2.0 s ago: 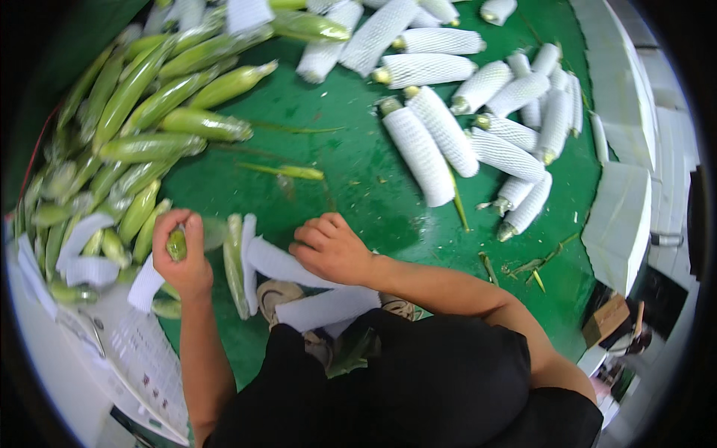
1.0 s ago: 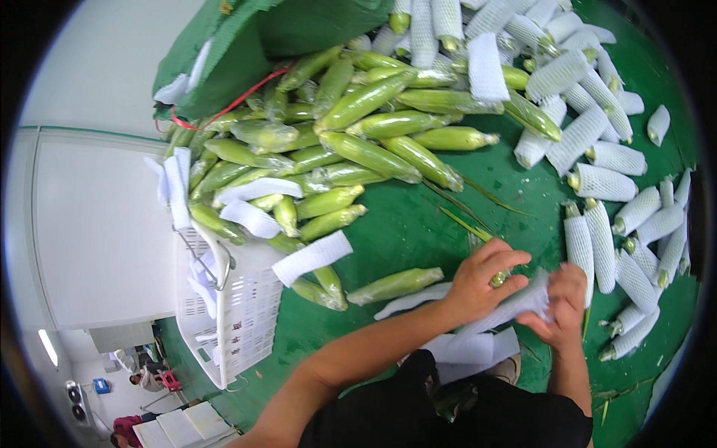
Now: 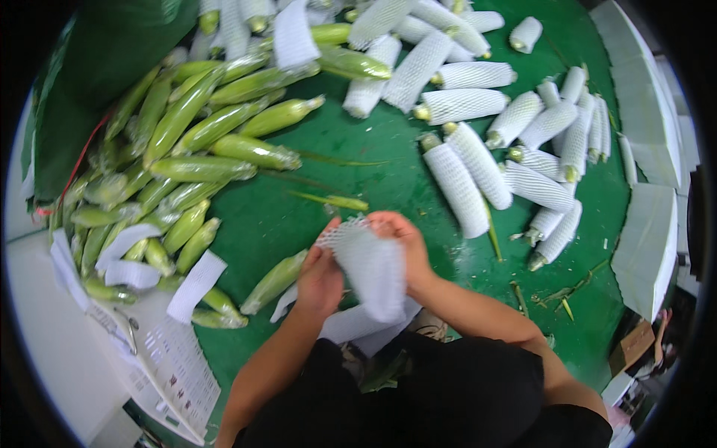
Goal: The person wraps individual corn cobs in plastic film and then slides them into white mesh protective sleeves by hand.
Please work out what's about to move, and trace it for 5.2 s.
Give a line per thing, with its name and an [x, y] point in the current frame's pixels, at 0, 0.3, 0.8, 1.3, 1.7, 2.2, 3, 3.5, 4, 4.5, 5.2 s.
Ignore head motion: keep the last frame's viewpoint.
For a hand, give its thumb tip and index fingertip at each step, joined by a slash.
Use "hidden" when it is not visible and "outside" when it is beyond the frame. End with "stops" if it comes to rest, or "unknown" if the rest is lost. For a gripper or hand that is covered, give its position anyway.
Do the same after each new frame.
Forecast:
film-wrapped corn cob: [350, 249] [364, 244] [506, 155] stops
film-wrapped corn cob: [274, 282] [274, 282] [274, 282] [272, 260] [313, 252] [314, 275] [346, 250] [447, 233] [514, 56] stops
film-wrapped corn cob: [198, 245] [198, 245] [198, 245] [198, 245] [198, 245] [198, 245] [198, 245] [198, 245] [198, 245] [205, 256] [321, 228]
white foam mesh sleeve: [371, 267] [362, 243] [506, 155] stops
white foam mesh sleeve: [353, 324] [353, 324] [353, 324] [356, 209] [365, 260] [337, 327] [415, 272] [439, 233] [514, 56] stops
white foam mesh sleeve: [285, 301] [285, 301] [285, 301] [327, 270] hidden hidden hidden hidden [347, 236] [347, 240] [351, 273]
left hand: [330, 249]/[338, 227] [347, 254]/[351, 231] [308, 254]/[293, 248] [296, 241]/[289, 219] [347, 235]/[338, 214] [355, 259]/[344, 254] [341, 260]/[354, 233] [369, 262]/[372, 229] [225, 244]/[207, 218] [230, 250]/[225, 242] [342, 216]/[331, 187]
right hand: [376, 227]/[368, 222] [376, 221]/[363, 219] [363, 307]/[359, 278] [375, 262]/[379, 240] [382, 287]/[361, 250] [383, 304]/[383, 268] [380, 222]/[372, 218] [405, 205]/[382, 204] [382, 280]/[370, 261] [338, 270]/[322, 264] [355, 256]/[359, 225]

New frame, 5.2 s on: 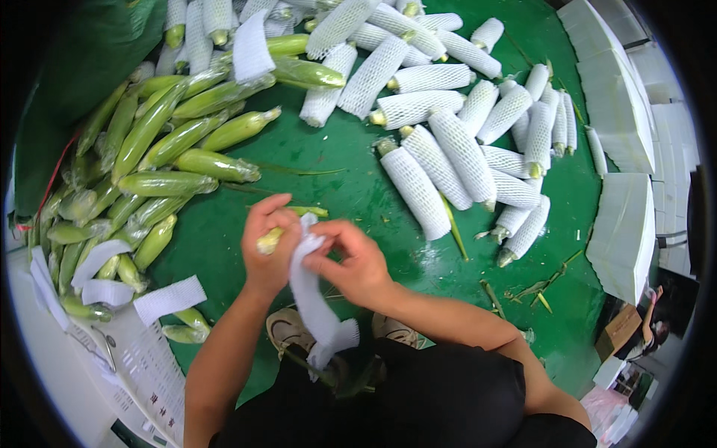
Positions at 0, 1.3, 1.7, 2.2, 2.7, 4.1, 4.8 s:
film-wrapped corn cob: [270, 240] [284, 242] [296, 237] [299, 252] [283, 239] [484, 127] [484, 127]
film-wrapped corn cob: [193, 319] [193, 319] [193, 319] [193, 319] [193, 319] [193, 319] [254, 289]
white foam mesh sleeve: [308, 282] [406, 232] [395, 303] [348, 261] [272, 245] [484, 127] [484, 127]
white foam mesh sleeve: [335, 342] [335, 342] [335, 342] [335, 342] [335, 342] [334, 385] [317, 293]
left hand: [293, 227]/[280, 200] [301, 267]/[305, 246] [310, 276]/[317, 252] [277, 258]/[286, 252] [260, 237]/[255, 225] [224, 354]/[210, 331] [278, 274]/[258, 245]
right hand: [307, 266]/[308, 235] [305, 224]/[298, 200] [309, 280]/[315, 241] [318, 230]/[321, 235] [292, 200]/[300, 214] [340, 389]/[303, 376] [317, 283]/[296, 237]

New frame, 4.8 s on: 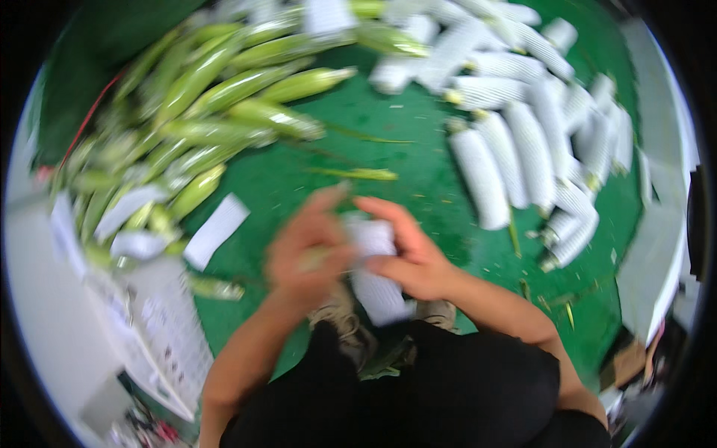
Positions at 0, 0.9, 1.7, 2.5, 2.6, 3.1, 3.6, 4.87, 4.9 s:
film-wrapped corn cob: [314, 258] hidden [373, 230] [578, 151] stops
film-wrapped corn cob: [215, 289] [215, 289] [215, 289] [215, 289] [209, 285] [215, 303] [399, 250] hidden hidden
white foam mesh sleeve: [378, 269] [529, 291] [363, 228] [578, 151] stops
white foam mesh sleeve: [216, 231] [216, 231] [216, 231] [216, 231] [216, 231] [209, 229] [373, 322] [439, 217] [435, 209]
left hand: [339, 243]/[322, 209] [391, 246]/[401, 230] [340, 234]/[343, 224] [231, 305]/[236, 286] [235, 307]/[236, 291] [208, 313]/[200, 298] [331, 247]/[324, 209] [362, 225]/[366, 209] [359, 221]/[363, 202]
right hand: [381, 258]/[363, 205] [419, 204]/[414, 193] [373, 204]/[369, 204] [323, 221]/[308, 210] [290, 233]/[272, 227] [242, 217]/[235, 214] [358, 258]/[358, 250] [398, 193]/[391, 174] [396, 190]/[388, 173]

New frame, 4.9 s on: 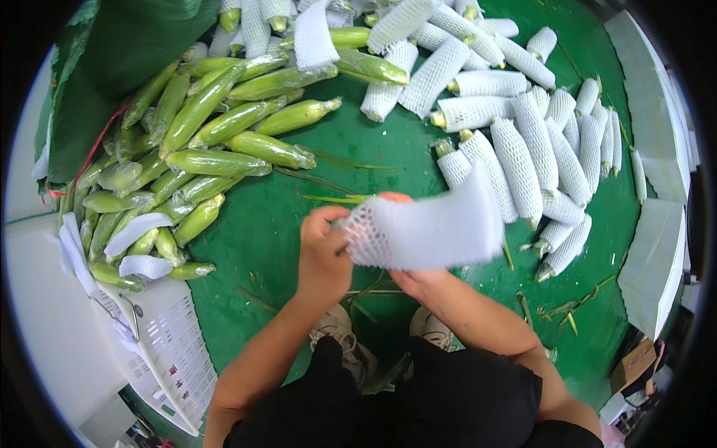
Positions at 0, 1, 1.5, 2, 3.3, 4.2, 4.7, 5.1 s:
film-wrapped corn cob: hidden [386, 204] [527, 34] stops
film-wrapped corn cob: [218, 164] [218, 164] [218, 164] [218, 164] [218, 164] [205, 163] [320, 163] [336, 153]
white foam mesh sleeve: [426, 230] [378, 212] [527, 34] stops
white foam mesh sleeve: [314, 36] [314, 36] [314, 36] [314, 36] [342, 276] [439, 258] [411, 207] [363, 178]
left hand: [355, 243]/[358, 225] [356, 215]/[361, 186] [313, 219]/[311, 195] [315, 233]/[315, 213] [322, 175]/[339, 173] [258, 176]/[278, 162] [338, 186]/[349, 169] [310, 139]/[327, 135]
right hand: [386, 214]/[380, 198] [396, 190]/[356, 195] [365, 198]/[355, 201] [383, 80]/[386, 72] [345, 234]/[337, 188] [421, 207]/[408, 192] [372, 155]/[370, 147] [361, 141]/[362, 137]

